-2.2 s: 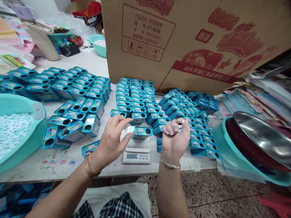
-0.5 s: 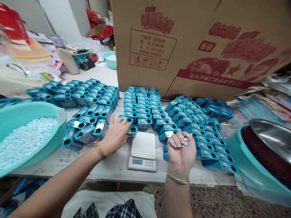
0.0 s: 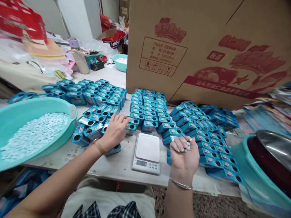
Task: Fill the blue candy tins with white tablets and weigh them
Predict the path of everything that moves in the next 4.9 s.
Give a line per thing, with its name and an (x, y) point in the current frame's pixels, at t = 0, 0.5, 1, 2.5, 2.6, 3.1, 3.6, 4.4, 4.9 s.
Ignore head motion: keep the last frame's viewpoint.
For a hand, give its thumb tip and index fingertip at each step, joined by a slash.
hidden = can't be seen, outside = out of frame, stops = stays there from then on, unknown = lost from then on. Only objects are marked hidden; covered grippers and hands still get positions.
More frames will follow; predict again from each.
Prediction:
blue candy tin: (114, 150) (122, 145) (153, 140) (152, 141) (152, 141) (151, 141) (151, 141) (153, 141) (159, 141)
handful of white tablets: (187, 146) (181, 148) (187, 149) (178, 138) (179, 139) (184, 140) (182, 139) (181, 138) (172, 145)
left hand: (127, 129)/(130, 121) (126, 148)/(128, 140) (155, 147)/(149, 118) (151, 147)/(155, 131) (151, 146)/(155, 128) (149, 144)/(144, 119) (152, 146)/(153, 122) (154, 147)/(155, 125) (157, 143)/(165, 139)
right hand: (192, 137)/(190, 142) (185, 138)/(183, 143) (195, 139)/(191, 144) (183, 129)/(179, 132) (184, 129)/(181, 133) (190, 130)/(186, 134) (188, 128)/(183, 133) (189, 127)/(183, 132) (180, 137)/(177, 139)

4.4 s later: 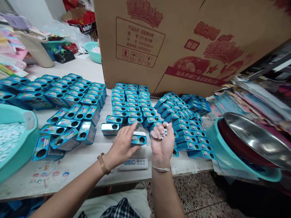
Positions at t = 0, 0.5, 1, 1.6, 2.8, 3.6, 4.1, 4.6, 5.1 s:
blue candy tin: (137, 140) (143, 140) (146, 139) (140, 138) (137, 139) (137, 139) (137, 139) (135, 142) (107, 135)
handful of white tablets: (164, 133) (157, 140) (151, 140) (165, 143) (159, 132) (178, 135) (172, 135) (170, 136) (162, 136)
left hand: (140, 145)/(139, 122) (141, 143)/(148, 137) (139, 143)/(145, 140) (143, 143)/(143, 135) (129, 147)/(129, 132) (127, 143)/(124, 126) (118, 147)/(116, 132) (128, 146)/(134, 136) (102, 139)/(106, 129)
right hand: (171, 121)/(166, 127) (164, 131)/(161, 133) (154, 133)/(153, 135) (170, 132)/(169, 136) (167, 120)/(161, 124) (184, 124)/(180, 129) (179, 125)/(176, 131) (172, 126)/(172, 131) (164, 125)/(164, 130)

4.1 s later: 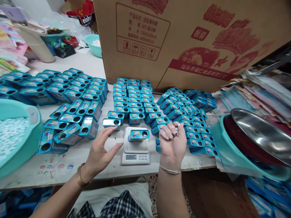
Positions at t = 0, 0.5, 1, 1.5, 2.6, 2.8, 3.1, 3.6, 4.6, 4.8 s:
blue candy tin: (139, 135) (136, 138) (108, 131) stops
blue candy tin: (88, 127) (88, 127) (88, 127) (86, 128) (92, 152) (123, 151) (142, 135) stops
handful of white tablets: (175, 131) (173, 132) (164, 132) (161, 132) (175, 142) (173, 140) (177, 142) (169, 130) (164, 126) (162, 125)
left hand: (120, 143)/(118, 128) (130, 142)/(136, 132) (103, 134)/(107, 125) (90, 135)/(81, 125) (89, 149)/(96, 146) (118, 155)/(125, 145) (142, 141)/(146, 126) unknown
right hand: (183, 122)/(179, 127) (175, 122)/(175, 127) (167, 121)/(166, 126) (162, 125)/(162, 129) (176, 132)/(176, 136) (177, 131)/(176, 135) (180, 132)/(178, 136) (173, 122)/(171, 126) (170, 117)/(165, 122) (168, 115)/(163, 120)

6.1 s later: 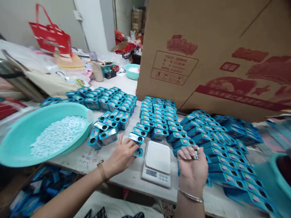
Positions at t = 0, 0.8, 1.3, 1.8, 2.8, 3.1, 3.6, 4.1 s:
blue candy tin: (137, 151) (136, 143) stops
blue candy tin: (108, 136) (108, 140) (169, 151) (171, 153) (171, 153) (171, 153) (173, 156) (188, 153)
handful of white tablets: (196, 155) (199, 162) (212, 167) (212, 166) (208, 164) (205, 160) (192, 162) (186, 157)
left hand: (134, 154)/(140, 148) (109, 142)/(106, 136) (168, 154)/(167, 139) (161, 150)/(171, 137) (154, 148)/(153, 130) (159, 153)/(160, 135) (168, 156)/(173, 151) (177, 151)/(185, 151)
right hand: (201, 146)/(198, 151) (203, 151)/(201, 156) (217, 157)/(214, 162) (219, 157)/(215, 162) (215, 155)/(211, 160) (210, 151)/(207, 155) (203, 156)/(198, 157) (192, 151)/(190, 151)

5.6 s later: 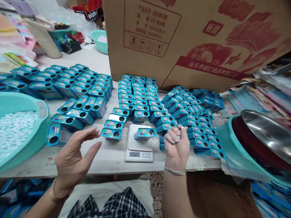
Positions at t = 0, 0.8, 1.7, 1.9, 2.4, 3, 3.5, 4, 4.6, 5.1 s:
blue candy tin: (145, 133) (149, 132) (148, 133) (148, 138) (106, 146) stops
blue candy tin: (58, 136) (58, 136) (58, 136) (58, 136) (58, 136) (61, 138) (66, 139) (58, 146) (143, 132) (144, 135)
handful of white tablets: (178, 136) (170, 129) (188, 144) (186, 147) (173, 142) (171, 143) (174, 148) (178, 149) (184, 149) (175, 132)
left hand: (101, 144)/(96, 129) (150, 138)/(154, 121) (143, 138)/(145, 121) (143, 143)/(148, 134) (101, 151)/(102, 137) (72, 147)/(54, 131) (66, 146)/(62, 134) (55, 156)/(43, 147) (142, 138)/(148, 122) (82, 142)/(52, 121)
right hand: (185, 125)/(182, 128) (181, 116)/(175, 119) (196, 132)/(194, 135) (193, 132)/(192, 136) (177, 129)/(177, 132) (171, 130)/(172, 132) (177, 135)/(176, 138) (182, 138)/(179, 140) (189, 141)/(186, 144) (180, 122)/(177, 126)

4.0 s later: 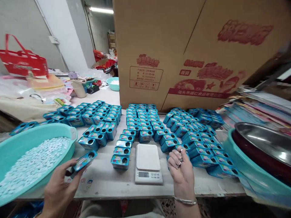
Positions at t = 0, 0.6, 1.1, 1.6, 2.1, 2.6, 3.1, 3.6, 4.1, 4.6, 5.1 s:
blue candy tin: (83, 162) (150, 149) (151, 152) (151, 152) (154, 148) (151, 149) (151, 149) (151, 149) (152, 149) (122, 148) (109, 152)
handful of white tablets: (181, 160) (187, 161) (175, 145) (173, 143) (162, 141) (168, 142) (174, 143) (180, 144) hidden hidden hidden
left hand: (83, 167)/(77, 159) (149, 152)/(152, 137) (106, 152)/(91, 136) (101, 165)/(94, 145) (156, 153)/(154, 139) (154, 153)/(152, 138) (118, 163)/(114, 152) (148, 155)/(148, 141) (151, 153)/(152, 140) (120, 153)/(123, 142) (105, 153)/(106, 146)
right hand: (181, 148)/(181, 151) (189, 152)/(188, 156) (177, 136)/(176, 138) (177, 132)/(174, 135) (168, 129)/(164, 132) (175, 130)/(171, 133) (192, 143)/(189, 146) (184, 136)/(180, 139) (167, 128)/(163, 132) (188, 138)/(186, 141) (170, 138)/(170, 141)

